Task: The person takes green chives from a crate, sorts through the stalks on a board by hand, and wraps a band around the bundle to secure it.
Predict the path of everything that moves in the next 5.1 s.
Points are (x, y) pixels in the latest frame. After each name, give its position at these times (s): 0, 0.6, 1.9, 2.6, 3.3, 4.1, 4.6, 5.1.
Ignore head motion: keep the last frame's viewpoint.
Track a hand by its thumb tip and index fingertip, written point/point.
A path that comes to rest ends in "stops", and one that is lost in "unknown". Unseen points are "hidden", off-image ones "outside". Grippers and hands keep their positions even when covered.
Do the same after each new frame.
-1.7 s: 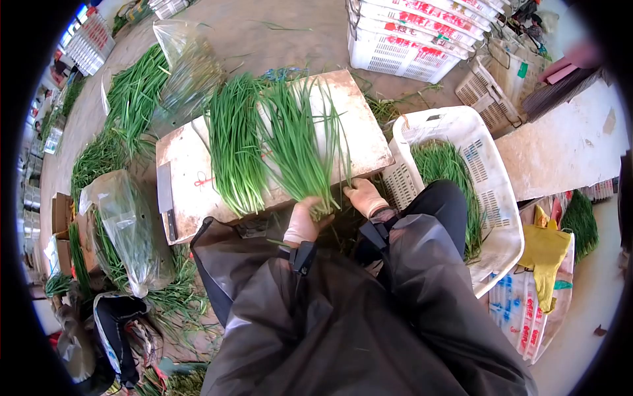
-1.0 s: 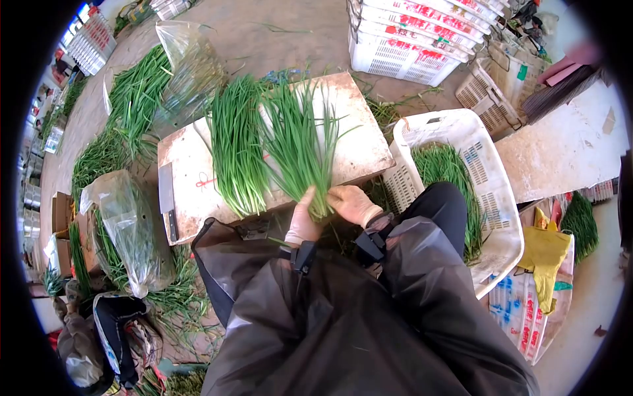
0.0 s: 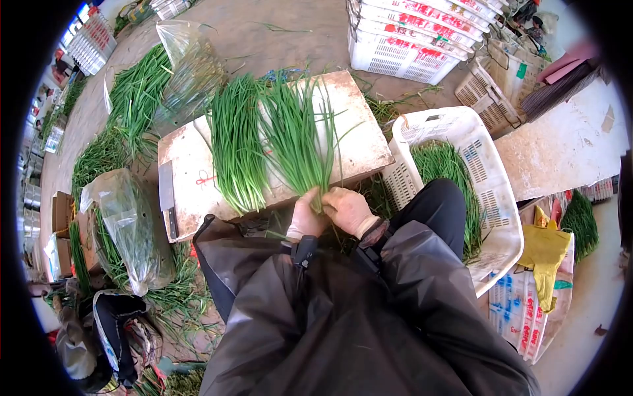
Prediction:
bunch of green chives: (300, 147) (299, 144) (354, 154) (281, 69) (290, 76) (341, 163) (336, 167) (335, 179)
left hand: (313, 188)/(326, 184) (326, 194)/(326, 192) (330, 182)/(332, 184) (351, 144)/(334, 112) (339, 130)/(331, 110) (350, 209)/(352, 185) (350, 211)/(350, 188) (345, 210)/(345, 194)
right hand: (324, 209)/(326, 202) (333, 185)/(332, 191) (339, 199)/(333, 190) (325, 184)/(317, 145) (320, 163)/(317, 155) (356, 145)/(359, 129) (389, 113)/(386, 100) (352, 138)/(348, 130)

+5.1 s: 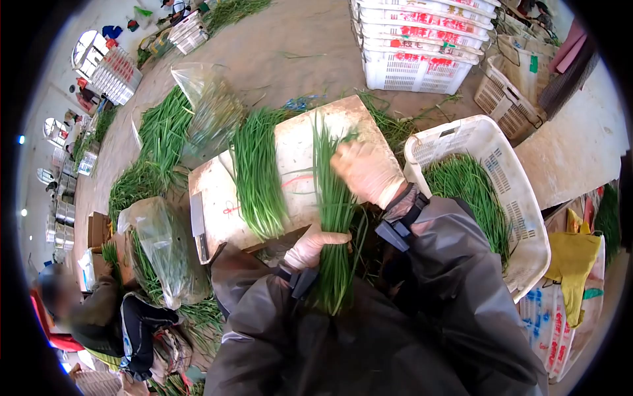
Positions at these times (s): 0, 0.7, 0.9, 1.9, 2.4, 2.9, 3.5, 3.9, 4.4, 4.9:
bunch of green chives: (335, 210) (335, 206) (336, 203) (330, 187) (308, 195) (303, 140) (256, 173) (261, 173) hidden hidden
left hand: (346, 239)/(349, 223) (349, 238)/(348, 224) (348, 238)/(346, 226) (294, 203)/(301, 198) (309, 196)/(316, 194) (225, 193)/(222, 189) (238, 196)/(239, 192) (243, 196)/(244, 192) stops
right hand: (349, 170)/(344, 163) (341, 168)/(357, 138) (371, 138)/(388, 117) (334, 222)/(325, 223) (319, 231)/(308, 224) (297, 177)/(299, 169) (265, 191)/(276, 179) (277, 186)/(288, 173) (305, 251)/(309, 244) (330, 276)/(337, 273)

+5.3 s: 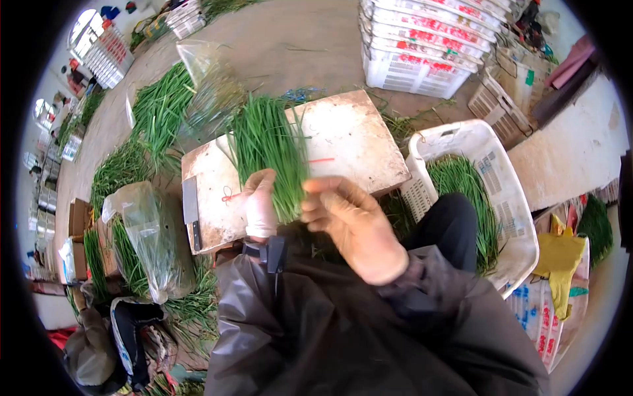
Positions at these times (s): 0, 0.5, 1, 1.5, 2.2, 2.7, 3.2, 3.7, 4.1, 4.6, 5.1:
bunch of green chives: hidden hidden hidden hidden (485, 228) (481, 224) (497, 202) (495, 210) (483, 220) (489, 215) (498, 180)
left hand: (270, 173)/(270, 169) (305, 166)/(306, 165) (330, 180)/(330, 177) (337, 189)/(336, 186) (339, 188)/(339, 186) (339, 190)/(340, 189) (336, 189)/(336, 187) (334, 192)/(333, 189) (335, 199)/(336, 197) (339, 202)/(339, 201) (330, 201)/(332, 199)
right hand: (331, 195)/(311, 187) (507, 338)/(490, 331) (499, 217)/(503, 210) (463, 290)/(459, 286) (487, 260)/(487, 256) (483, 254)/(486, 250) (516, 226)/(517, 225) (508, 244)/(509, 241) (494, 254)/(499, 247) (504, 242)/(508, 238) (503, 227)/(507, 224)

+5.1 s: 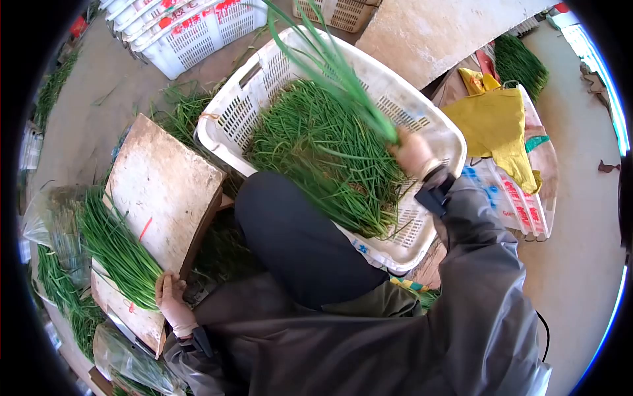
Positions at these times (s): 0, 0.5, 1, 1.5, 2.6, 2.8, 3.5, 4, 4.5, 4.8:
bunch of green chives: (346, 87) (335, 190) (329, 190) (324, 186) (333, 170) (345, 156) (342, 160) (344, 172) (342, 162) (350, 156)
left hand: (166, 278)/(167, 272) (164, 281)/(165, 274) (165, 275)/(167, 270) (166, 273)/(167, 267) (165, 277)/(167, 272) (169, 277)/(172, 272) (173, 287)/(174, 280) (173, 287)/(174, 281) (170, 291)/(171, 285) (166, 297)/(166, 291)
right hand: (387, 141)/(392, 133) (369, 232)/(383, 208) (364, 234)/(372, 213) (369, 224)/(371, 208) (382, 205)/(382, 169) (380, 201)/(378, 162) (387, 192)/(380, 176) (384, 208)/(378, 189) (394, 195)/(388, 177) (404, 194)/(397, 170)

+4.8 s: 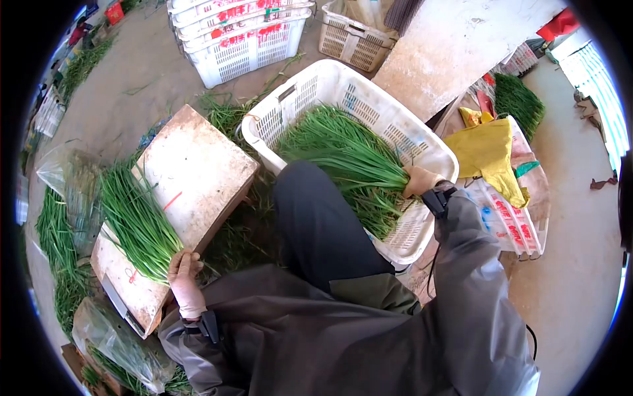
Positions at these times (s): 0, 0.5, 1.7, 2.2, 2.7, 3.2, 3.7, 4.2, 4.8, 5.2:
bunch of green chives: (363, 163) (381, 128) (441, 78) (428, 93) (494, 53) (502, 52) (440, 42) (209, 123) (178, 215) (186, 221)
yellowed chive leaf: hidden hidden (436, 190) (423, 203) (323, 260) (322, 237) hidden hidden hidden hidden
left hand: (185, 255)/(187, 250) (178, 260)/(180, 255) (391, 230)/(387, 203) (400, 224)/(398, 228) (329, 203)/(334, 190) (346, 177)/(352, 151) (382, 243)/(393, 211) (215, 237)/(221, 218) (218, 247)/(223, 236) (203, 262)/(219, 243)
right hand: (405, 196)/(399, 178) (424, 181)/(414, 164) (476, 186)/(463, 155) (465, 192)/(453, 154) (499, 129)/(492, 112) (510, 134)/(496, 111) (470, 137)/(452, 116) (231, 201)/(229, 190) (228, 270)/(210, 234) (226, 219)/(222, 216)

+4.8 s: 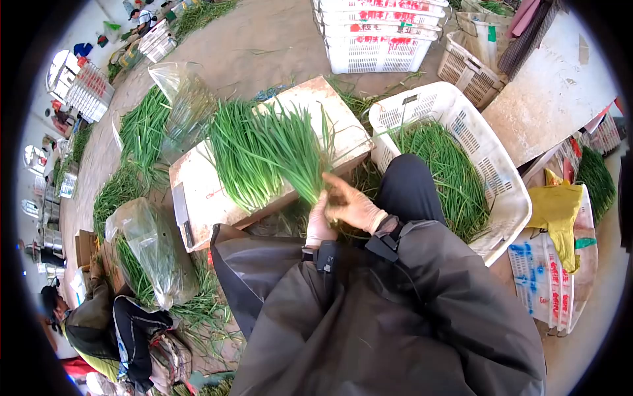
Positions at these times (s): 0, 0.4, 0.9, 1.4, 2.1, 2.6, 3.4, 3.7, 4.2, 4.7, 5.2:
bunch of green chives: (297, 153) (313, 154) (308, 163) (310, 168) (306, 166) (308, 169) (300, 161) (305, 160) stops
left hand: (321, 194)/(327, 188) (312, 193)/(332, 184) (322, 206)/(333, 203) (313, 205)/(330, 196) (331, 209)/(331, 204) (321, 208)/(335, 200) (328, 206)/(337, 200) (334, 208)/(335, 202) (334, 206)/(333, 201) (338, 203)/(332, 196) (339, 204)/(333, 199)
right hand: (327, 211)/(324, 176) (348, 167)/(341, 166) (318, 178)/(323, 160) (330, 174)/(332, 167) (329, 177)/(329, 176) (326, 181)/(330, 176) (323, 163)/(312, 139) (319, 164)/(303, 147) (314, 121)/(311, 117) (309, 191)/(319, 182) (320, 149)/(318, 150)

